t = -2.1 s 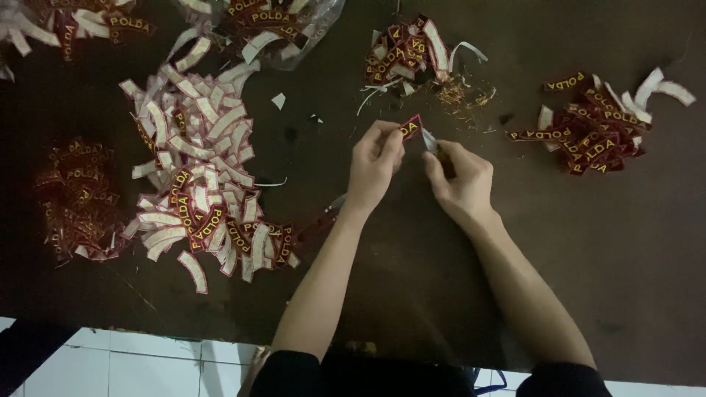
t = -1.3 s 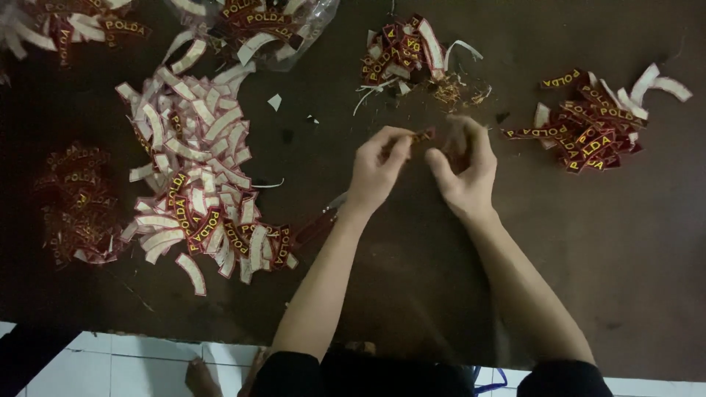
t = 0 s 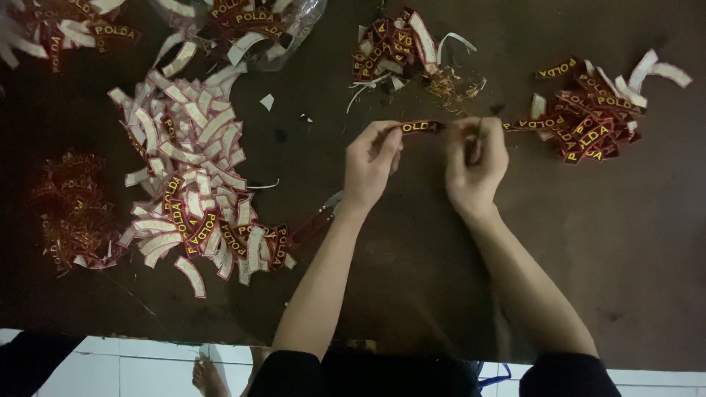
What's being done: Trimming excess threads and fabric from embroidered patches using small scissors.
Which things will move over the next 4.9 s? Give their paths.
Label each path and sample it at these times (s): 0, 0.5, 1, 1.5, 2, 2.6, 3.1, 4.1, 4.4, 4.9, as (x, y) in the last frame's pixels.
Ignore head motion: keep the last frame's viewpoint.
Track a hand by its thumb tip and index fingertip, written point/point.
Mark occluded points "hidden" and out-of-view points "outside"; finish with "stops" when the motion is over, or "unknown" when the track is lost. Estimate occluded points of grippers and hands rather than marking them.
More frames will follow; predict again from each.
small metal thread snips: (473, 143) (447, 148) (464, 133) (454, 140) (471, 136) (443, 147) (468, 136) (440, 146) (432, 138) (428, 141)
maroon POLDA patch: (419, 127) (417, 139) (418, 129) (416, 137) (412, 128) (411, 145) (410, 128) (411, 148) (402, 123) (406, 124)
left hand: (398, 133)/(407, 129) (418, 145)/(423, 138) (403, 135)/(407, 132) (413, 143)/(421, 136) (400, 135)/(407, 131) (414, 147)/(422, 138) (399, 134)/(409, 130) (419, 148)/(426, 143) (392, 131)/(402, 127) (394, 132)/(403, 127)
right hand: (458, 132)/(458, 130) (428, 140)/(433, 139) (448, 133)/(441, 132) (433, 134)/(435, 130) (449, 130)/(465, 106) (431, 140)/(432, 137) (457, 138)/(455, 143) (431, 145)/(436, 143) (417, 147)/(434, 136) (417, 143)/(427, 141)

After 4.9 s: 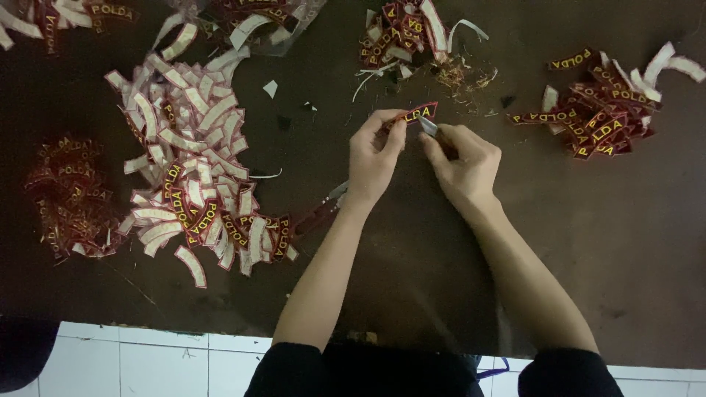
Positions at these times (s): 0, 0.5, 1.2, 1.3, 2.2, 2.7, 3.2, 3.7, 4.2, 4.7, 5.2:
small metal thread snips: (436, 133) (463, 135) (505, 131) (457, 142) (446, 162) (376, 82) (459, 127) (483, 109) (427, 126) stops
maroon POLDA patch: (415, 115) (414, 131) hidden hidden hidden hidden hidden hidden hidden hidden hidden
maroon POLDA patch: hidden hidden hidden hidden hidden (304, 135) (405, 143) (428, 121) (422, 104) stops
left hand: (402, 123)/(411, 118) (428, 134)/(426, 128) (388, 144)/(391, 125) (320, 147)/(321, 129) (94, 191)/(90, 188) (302, 140)/(309, 132) (425, 140)/(421, 142) (405, 120)/(414, 128) (397, 112)/(404, 118) (404, 119)/(411, 118) (394, 115)/(400, 120)
right hand: (425, 135)/(435, 133) (438, 128)/(444, 133) (503, 140)/(508, 117) (455, 151)/(461, 126) (439, 171)/(426, 182) (352, 84)/(346, 94) (421, 132)/(426, 136) (455, 106)/(457, 104) (414, 133)/(439, 123) (418, 132)/(430, 125) (416, 137)/(430, 121)

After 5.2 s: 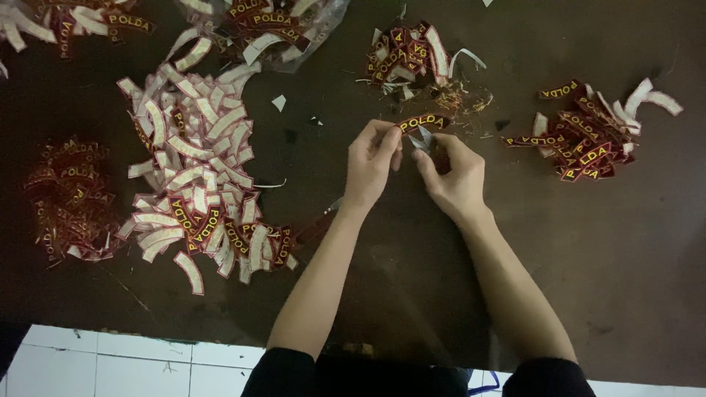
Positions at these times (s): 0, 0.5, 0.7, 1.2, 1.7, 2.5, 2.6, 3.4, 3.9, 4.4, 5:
small metal thread snips: (428, 144) (425, 147) (431, 142) (429, 140) (425, 143) (425, 142) (425, 143) (428, 144) (428, 146) (463, 142) (423, 143)
maroon POLDA patch: (422, 122) (424, 123) (424, 127) (423, 123) (423, 123) (424, 123) (424, 122) (427, 125) (427, 129) (422, 137) (409, 122)
left hand: (398, 131)/(403, 136) (403, 134)/(407, 142) (400, 131)/(406, 134) (400, 133)/(405, 126) (403, 134)/(405, 132) (402, 134)/(406, 133) (401, 134)/(407, 134) (406, 136)/(412, 136) (404, 137)/(410, 136) (413, 140)/(419, 136) (393, 127)/(405, 123)
right hand: (418, 153)/(430, 139) (416, 150)/(424, 146) (421, 149)/(434, 146) (418, 145)/(433, 141) (414, 148)/(431, 144) (415, 148)/(433, 143) (416, 147)/(434, 142) (421, 149)/(427, 144) (419, 149)/(428, 145) (441, 135)/(438, 137) (416, 152)/(434, 140)

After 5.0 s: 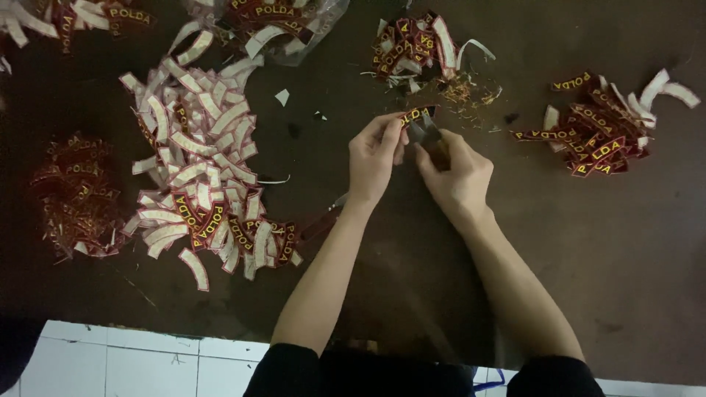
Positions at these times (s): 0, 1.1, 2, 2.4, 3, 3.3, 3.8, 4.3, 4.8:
small metal thread snips: (428, 137) (425, 136) (428, 143) (426, 138) (422, 140) (422, 141) (425, 141) (444, 143) (489, 132)
maroon POLDA patch: (414, 116) (419, 120) (412, 121) (415, 115) (415, 122) (410, 121) (414, 120) (424, 129) (417, 119)
left hand: (398, 121)/(409, 117) (403, 126)/(417, 123) (398, 124)/(408, 127) (403, 123)/(412, 128) (401, 127)/(407, 129) (391, 124)/(403, 127) (397, 124)/(406, 128) (421, 136)/(426, 133) (400, 128)/(409, 126)
right hand: (420, 147)/(439, 134) (414, 149)/(429, 137) (417, 152)/(429, 140) (420, 149)/(428, 140) (418, 149)/(424, 136) (414, 153)/(424, 134) (419, 147)/(426, 138) (430, 138)/(433, 132) (474, 128)/(467, 139)

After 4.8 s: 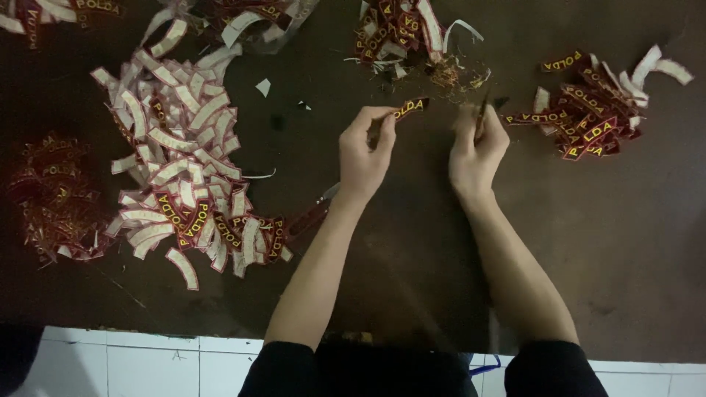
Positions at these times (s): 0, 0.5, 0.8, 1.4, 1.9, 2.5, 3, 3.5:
small metal thread snips: (481, 119) (471, 118) (434, 139) (456, 125) (426, 124) stops
left hand: (390, 117)/(399, 116) (405, 124)/(412, 124) (398, 120)/(408, 114) (396, 120)/(408, 117) (382, 114)/(396, 96) (381, 112)/(394, 99) (393, 118)/(405, 111) (390, 113)/(407, 112)
right hand: (466, 115)/(459, 127) (449, 114)/(440, 125) (420, 133)/(441, 123) (447, 123)/(450, 127) (418, 134)/(429, 128) (415, 134)/(425, 128) (413, 134)/(426, 130) (415, 130)/(431, 141)

